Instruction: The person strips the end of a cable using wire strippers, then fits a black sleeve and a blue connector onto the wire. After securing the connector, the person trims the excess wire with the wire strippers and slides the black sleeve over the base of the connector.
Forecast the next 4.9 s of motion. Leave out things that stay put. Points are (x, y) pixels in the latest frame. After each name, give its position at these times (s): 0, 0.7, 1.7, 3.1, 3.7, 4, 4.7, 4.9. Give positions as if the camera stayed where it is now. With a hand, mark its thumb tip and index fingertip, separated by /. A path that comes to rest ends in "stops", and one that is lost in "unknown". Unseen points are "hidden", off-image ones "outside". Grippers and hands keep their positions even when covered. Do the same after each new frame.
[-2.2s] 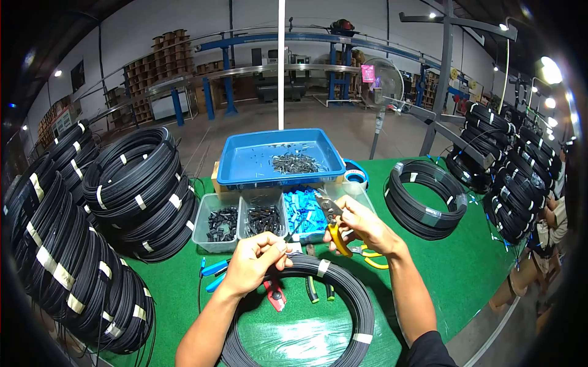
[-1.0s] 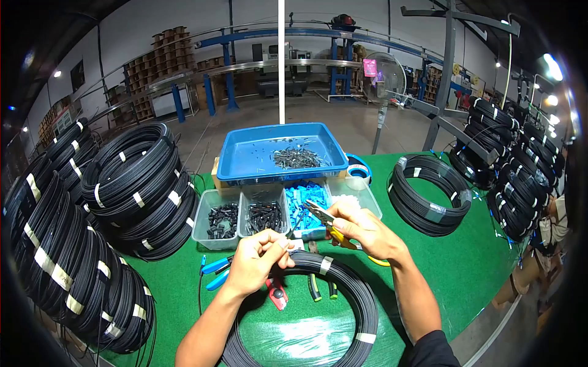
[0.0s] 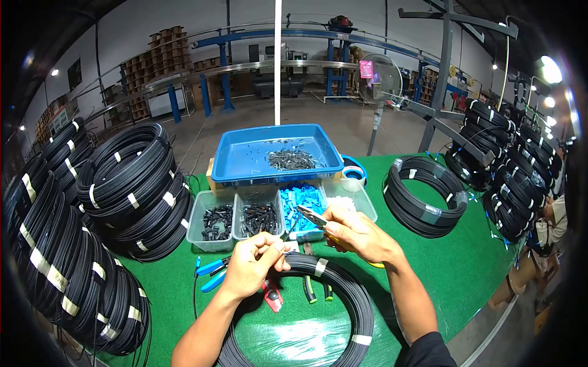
yellow-handled wire strippers: (328, 227) (328, 226) (327, 227) (319, 158) (322, 173) (358, 244) (354, 281) (354, 281)
black coiled cable: (282, 239) (283, 239) (282, 239) (280, 194) (279, 223) (276, 238) (276, 246) (281, 248)
left hand: (281, 243)/(287, 250) (282, 244)/(286, 251) (283, 244)/(287, 252) (280, 184)/(285, 191) (277, 204)/(281, 211) (273, 231)/(280, 237) (275, 247)/(271, 239) (279, 249)/(271, 241)
right hand: (327, 225)/(327, 231) (326, 225)/(327, 231) (325, 227)/(326, 229) (319, 160)/(320, 160) (317, 164)/(322, 170) (347, 228)/(348, 235) (289, 260)/(282, 244) (287, 255)/(286, 252)

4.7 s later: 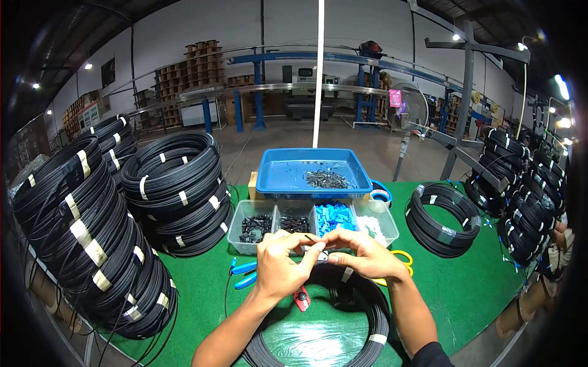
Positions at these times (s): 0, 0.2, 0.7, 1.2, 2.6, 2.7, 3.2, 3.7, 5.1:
black coiled cable: (318, 245) (322, 247) (338, 246) (341, 251) (329, 255) (330, 256) (330, 260) (327, 261) (312, 241)
left hand: (318, 245)/(315, 239) (321, 247)/(316, 240) (303, 248)/(281, 201) (295, 243)/(269, 198) (323, 256)/(322, 255) (325, 261)/(328, 257) (325, 263)/(326, 267) (325, 264)/(328, 261) (291, 226)/(298, 228)
right hand: (328, 257)/(322, 245) (326, 254)/(325, 252) (346, 251)/(346, 252) (344, 254)/(345, 257) (340, 262)/(350, 222) (340, 264)/(347, 225) (348, 272)/(352, 225) (348, 275)/(360, 220) (336, 263)/(336, 265)

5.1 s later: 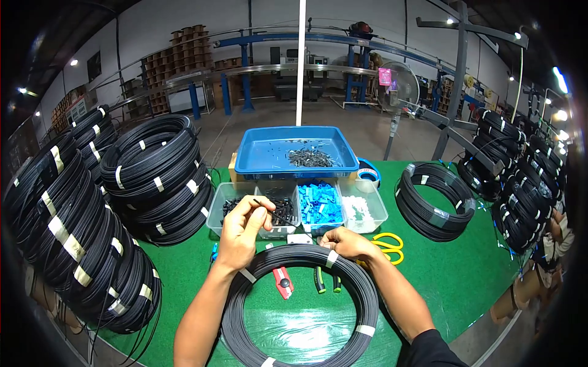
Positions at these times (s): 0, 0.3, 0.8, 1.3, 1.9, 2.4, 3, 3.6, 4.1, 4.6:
black coiled cable: (292, 224) (293, 223) (311, 224) (324, 213) (318, 231) (320, 228) (312, 226) (317, 222) (306, 234) (320, 224)
left hand: (265, 209)/(272, 210) (266, 213)/(272, 211) (292, 232)/(293, 223) (265, 226)/(259, 204) (283, 240)/(279, 225) (276, 234)/(264, 225) (281, 236)/(266, 207) (253, 225)/(240, 200) (286, 238)/(271, 212) (265, 227)/(246, 202)
right hand: (321, 247)/(321, 249) (317, 235)/(317, 235) (320, 225)/(317, 218) (332, 218)/(328, 212) (325, 231)/(326, 231) (329, 228)/(328, 227) (319, 235)/(315, 225) (325, 229)/(322, 221) (318, 239)/(314, 233) (326, 223)/(325, 224)

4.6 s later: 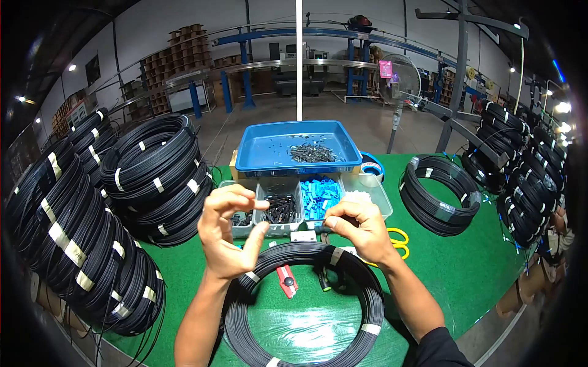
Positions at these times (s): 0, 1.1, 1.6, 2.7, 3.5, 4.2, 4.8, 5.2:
black coiled cable: (322, 222) (328, 230) (329, 230) (324, 233) (313, 226) (308, 230) (321, 222) (321, 235)
left hand: (266, 227)/(245, 201) (289, 242)/(271, 229) (281, 236)/(263, 224) (296, 247)/(279, 223) (291, 239)/(271, 206) (293, 239)/(275, 206) (265, 229)/(241, 198) (298, 245)/(288, 226)
right hand: (329, 221)/(328, 221) (337, 226)/(335, 234) (338, 227)/(334, 232) (332, 232)/(329, 237) (320, 231)/(318, 223) (320, 236)/(316, 226) (329, 226)/(327, 222) (329, 233)/(325, 239)

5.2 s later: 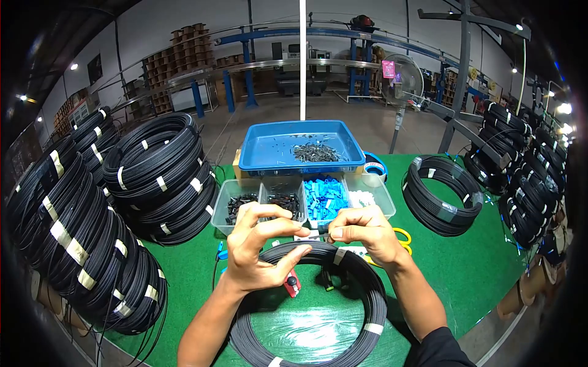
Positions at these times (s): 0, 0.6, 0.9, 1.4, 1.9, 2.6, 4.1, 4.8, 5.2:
black coiled cable: (325, 234) (329, 233) (325, 236) (326, 235) (328, 218) (319, 221) (327, 233) (338, 231) (333, 234)
left hand: (303, 244)/(293, 225) (299, 243)/(289, 222) (299, 239)/(292, 223) (303, 243)/(293, 221) (275, 228)/(251, 193) (273, 228)/(251, 195) (294, 245)/(285, 217) (292, 248)/(282, 222) (299, 244)/(287, 222)
right hand: (334, 233)/(330, 238) (338, 231)/(336, 237) (336, 233)/(334, 238) (335, 234)/(333, 237) (335, 225)/(331, 222) (329, 231)/(327, 222) (337, 231)/(333, 234) (349, 227)/(342, 232) (340, 233)/(337, 237)

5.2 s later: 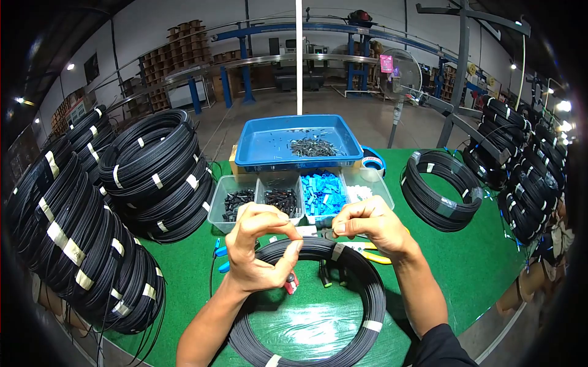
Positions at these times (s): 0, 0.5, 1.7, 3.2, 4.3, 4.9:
black coiled cable: (330, 230) (316, 225) (316, 223) (320, 243) (328, 241) (332, 208)
left hand: (295, 241)/(282, 219) (277, 236)/(259, 207) (262, 224)/(246, 199) (294, 248)/(288, 227) (257, 236)/(241, 213) (248, 207)/(253, 200)
right hand: (337, 229)/(335, 234) (324, 233)/(319, 227) (330, 236)/(321, 225) (333, 241)/(329, 249) (339, 235)/(334, 243) (330, 202)/(330, 206)

